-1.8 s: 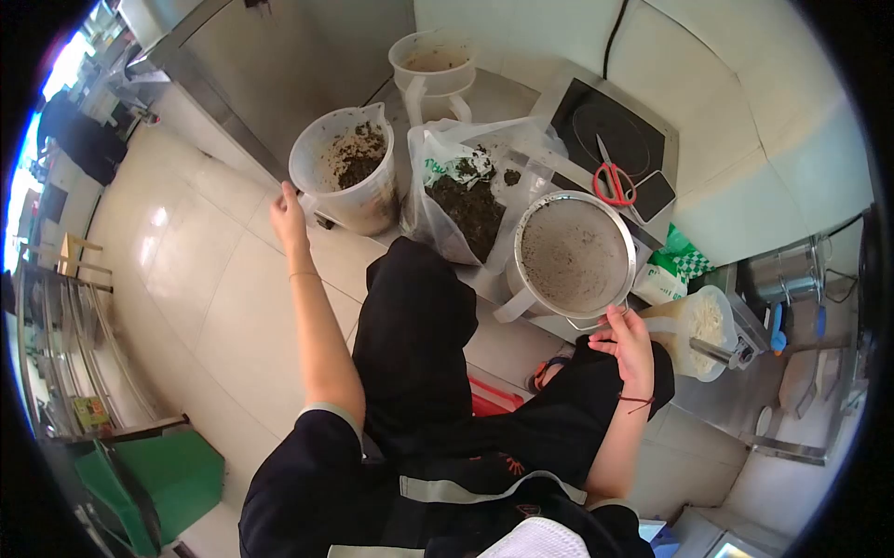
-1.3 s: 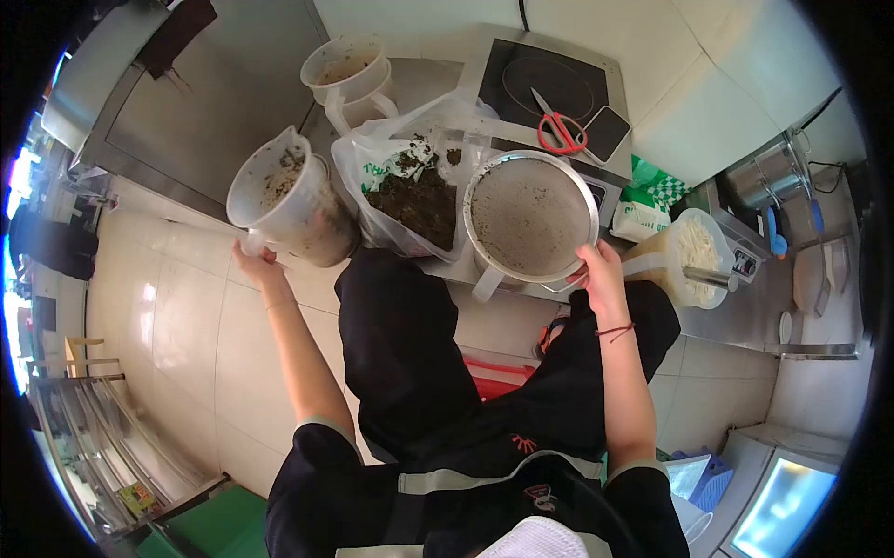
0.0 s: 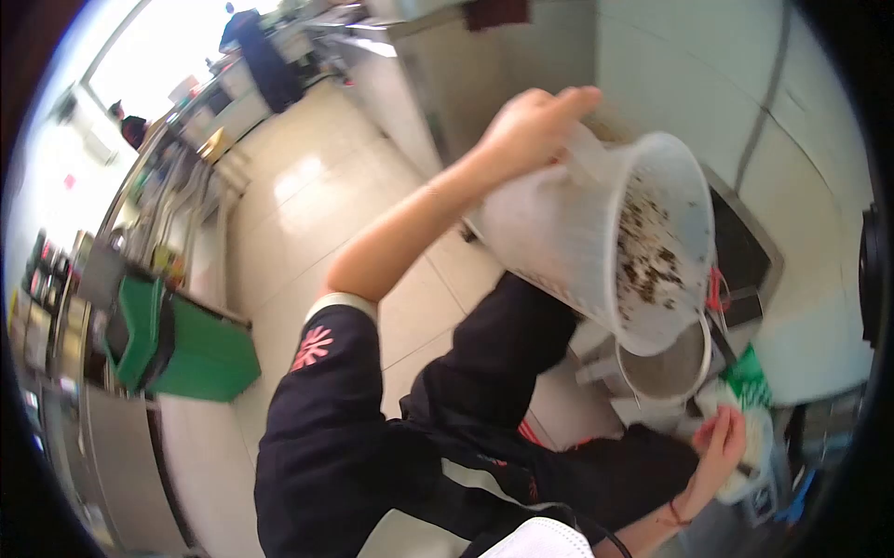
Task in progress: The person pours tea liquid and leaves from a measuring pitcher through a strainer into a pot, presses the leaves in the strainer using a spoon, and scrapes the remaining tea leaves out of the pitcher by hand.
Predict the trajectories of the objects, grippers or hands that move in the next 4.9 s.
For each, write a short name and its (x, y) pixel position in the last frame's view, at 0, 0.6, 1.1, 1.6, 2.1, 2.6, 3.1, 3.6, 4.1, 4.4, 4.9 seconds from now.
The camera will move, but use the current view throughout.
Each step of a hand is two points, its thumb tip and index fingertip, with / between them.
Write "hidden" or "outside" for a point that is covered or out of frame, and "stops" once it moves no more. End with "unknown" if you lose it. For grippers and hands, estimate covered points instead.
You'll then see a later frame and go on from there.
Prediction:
translucent measuring pitcher with tea leaves: (598, 237) (663, 285) (654, 285) (672, 284) (706, 298) (716, 339) (714, 351) (714, 347) (718, 346) (715, 341) (717, 351)
metal spoon with red handle: hidden (611, 308) (611, 308) (634, 279) (679, 307) (709, 328) (717, 349) (704, 346) (704, 356) (704, 362) (703, 372)
left hand: (585, 96)/(570, 136) (674, 193)/(624, 216) (613, 255)/(589, 210) (659, 255)/(642, 196) (723, 280)/(736, 241) (722, 331)/(740, 298) (718, 342)/(736, 309) (709, 344)/(731, 312) (714, 341)/(736, 313) (708, 337)/(732, 311) (709, 356)/(733, 323)
right hand: (727, 411)/(719, 408) (650, 322)/(651, 315) (677, 328)/(682, 321) (632, 296)/(628, 292) (698, 278)/(700, 265) (696, 327)/(698, 320) (706, 358)/(710, 343) (695, 351)/(698, 340) (697, 300)/(704, 285) (683, 326)/(684, 313) (696, 380)/(703, 369)

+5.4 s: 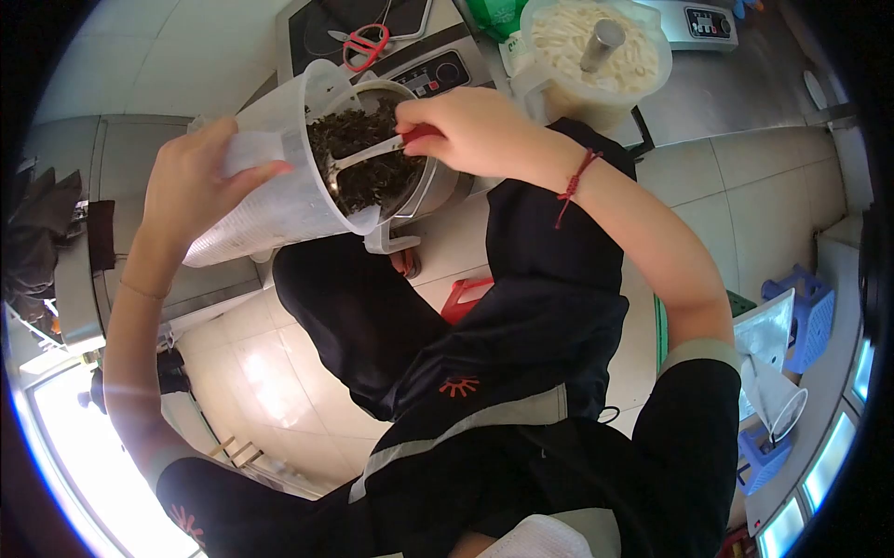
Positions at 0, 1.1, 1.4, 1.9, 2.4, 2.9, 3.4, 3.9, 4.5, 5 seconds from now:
translucent measuring pitcher with tea leaves: (286, 170) (275, 172) (264, 175) (269, 172) (254, 180) (251, 173) (243, 180) (246, 180) (244, 187) (240, 193)
metal spoon with red handle: (377, 149) (388, 160) (414, 146) (320, 117) (383, 132) (364, 137) (346, 142) (371, 152) (363, 151) (355, 135)
left hand: (280, 172)/(231, 152) (262, 177)/(233, 148) (253, 184)/(220, 154) (263, 176)/(223, 153) (277, 184)/(226, 166) (291, 174)/(247, 143) (285, 180)/(238, 150) (283, 180)/(235, 155) (273, 189)/(224, 171) (263, 193)/(213, 180)
right hand: (414, 149)/(417, 135) (425, 155)/(421, 142) (446, 145)/(444, 136) (336, 124)/(340, 112) (413, 132)/(416, 119) (256, 165)/(238, 148) (338, 153)/(342, 145) (395, 155)/(397, 145) (405, 143)/(411, 127) (400, 150)/(396, 133)

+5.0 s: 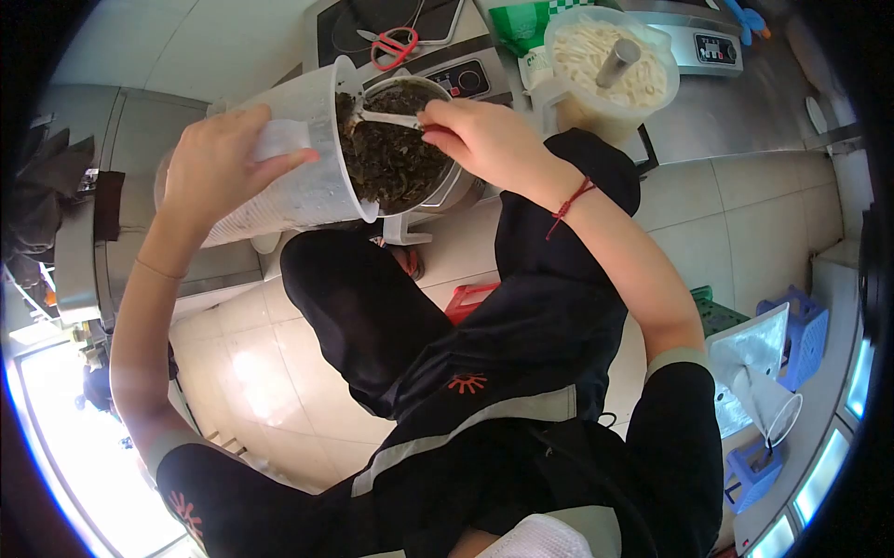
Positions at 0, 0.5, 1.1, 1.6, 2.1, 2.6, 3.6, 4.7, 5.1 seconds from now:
translucent measuring pitcher with tea leaves: (279, 156) (279, 151) (278, 150) (266, 165) (266, 156) (263, 156) (255, 156) (248, 169) (252, 168)
metal spoon with red handle: (394, 120) (444, 132) (392, 170) (416, 174) (358, 133) (386, 141) (367, 137) (370, 137) (377, 154)
left hand: (302, 160)/(254, 140) (294, 152)/(239, 139) (300, 158)/(247, 143) (267, 171)/(217, 163) (250, 166)/(205, 149) unknown
right hand: (434, 138)/(432, 122) (479, 156)/(481, 145) (429, 174)/(420, 163) (444, 178)/(438, 170) (395, 151)/(393, 137) (422, 153)/(418, 141) (405, 154)/(399, 136) (346, 131)/(371, 110) (363, 137)/(362, 120)

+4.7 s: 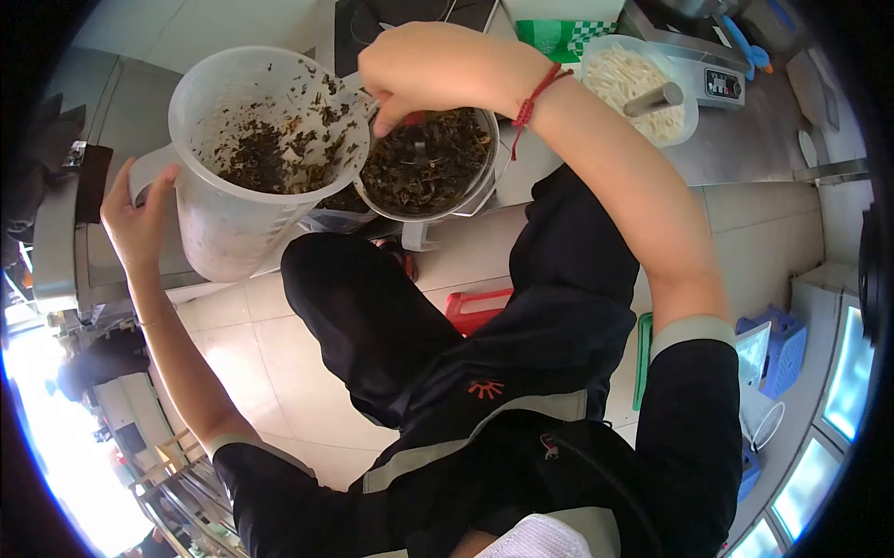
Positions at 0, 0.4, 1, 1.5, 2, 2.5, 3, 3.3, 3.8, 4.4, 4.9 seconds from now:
translucent measuring pitcher with tea leaves: (258, 156) (261, 159) (261, 171) (238, 220) (252, 241) (262, 216) stops
metal spoon with red handle: (416, 137) (414, 156) (476, 147) (463, 136) (420, 137) (421, 143) (423, 150) (432, 154) (434, 144) (501, 70) (455, 100)
left hand: (170, 165)/(141, 159) (176, 163)/(156, 157) (168, 195)/(157, 193) (158, 274)/(170, 275) (225, 283)/(240, 282) (243, 277)/(249, 282) (190, 225)/(193, 206) (208, 227)/(210, 214) (202, 238)/(206, 224) (208, 284)/(234, 232) (500, 218)/(412, 187)
right hand: (391, 127)/(421, 108) (400, 136)/(401, 117) (467, 109)/(487, 98) (451, 110)/(452, 92) (413, 112)/(426, 95) (401, 127)/(413, 113) (413, 128)/(429, 112) (425, 137)/(442, 125) (432, 126)/(450, 112) (506, 19)/(541, 23) (442, 87)/(457, 71)

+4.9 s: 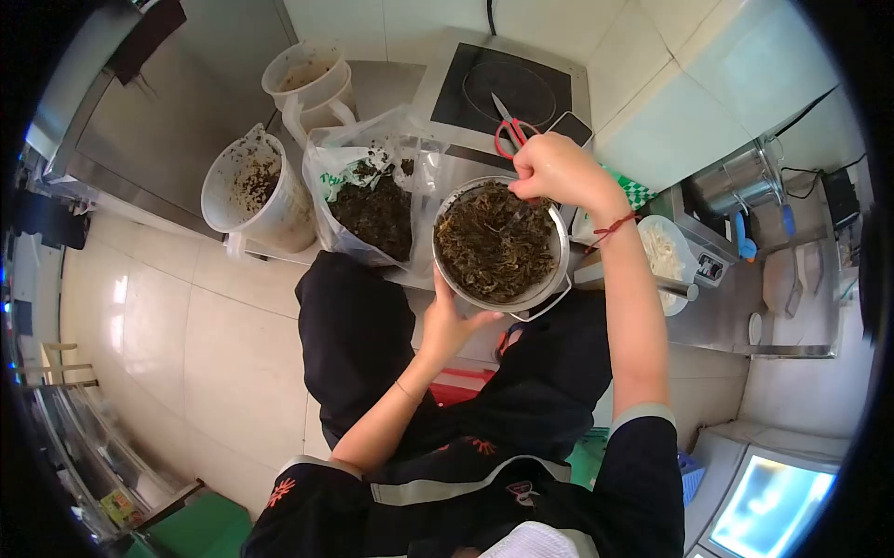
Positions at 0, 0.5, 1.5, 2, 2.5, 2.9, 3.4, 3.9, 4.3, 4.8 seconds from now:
metal spoon with red handle: (525, 206) (519, 214) (526, 252) (470, 236) (459, 240) (524, 255) (552, 252) (400, 163) (411, 134) (414, 146)
left hand: (499, 318)/(434, 255) (501, 317)/(435, 255) (501, 317)/(436, 255) (498, 314)/(435, 255) (500, 315)/(435, 257) (496, 321)/(430, 263) (353, 209)/(340, 191) (331, 201)/(308, 172) (310, 210)/(296, 168) (307, 210)/(292, 169)
right hand: (521, 189)/(541, 183) (525, 194)/(548, 197) (536, 218)/(561, 224) (457, 211)/(471, 204) (455, 224)/(471, 216) (553, 263)/(560, 261) (579, 293)/(583, 274) (422, 172)/(422, 158) (422, 133)/(422, 124) (427, 144)/(426, 138)

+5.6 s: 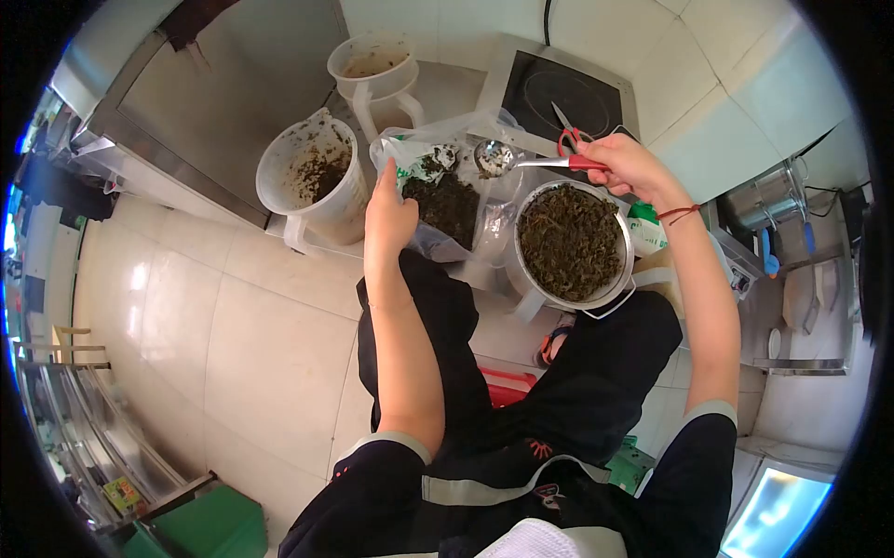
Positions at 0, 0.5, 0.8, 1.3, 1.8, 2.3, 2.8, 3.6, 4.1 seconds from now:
metal spoon with red handle: (542, 163) (402, 115) (319, 184) stops
round metal mesh strainer: (573, 244) (573, 244) (573, 244) (573, 244) (574, 244) (581, 244) (531, 173) (456, 164) (470, 170)
clear plastic bag of used tea leaves: (444, 195) (446, 200) (458, 174) (452, 194) (448, 192) (443, 193) (425, 197) (460, 185) (464, 184)
left hand: (406, 202)/(389, 160) (426, 215)/(420, 184) (436, 204)/(436, 175) (425, 184)/(406, 161) (416, 185)/(403, 159) (373, 157)/(386, 146) (387, 155)/(380, 112) (400, 186)/(388, 132) (411, 181)/(405, 129)
right hand: (580, 145)/(587, 168) (436, 94)/(433, 121) (403, 165)/(396, 159) (646, 292)/(640, 299) (624, 290)/(628, 291) (640, 283)/(642, 281) (616, 202)/(616, 198) (500, 161)/(498, 155) (519, 166)/(519, 162)

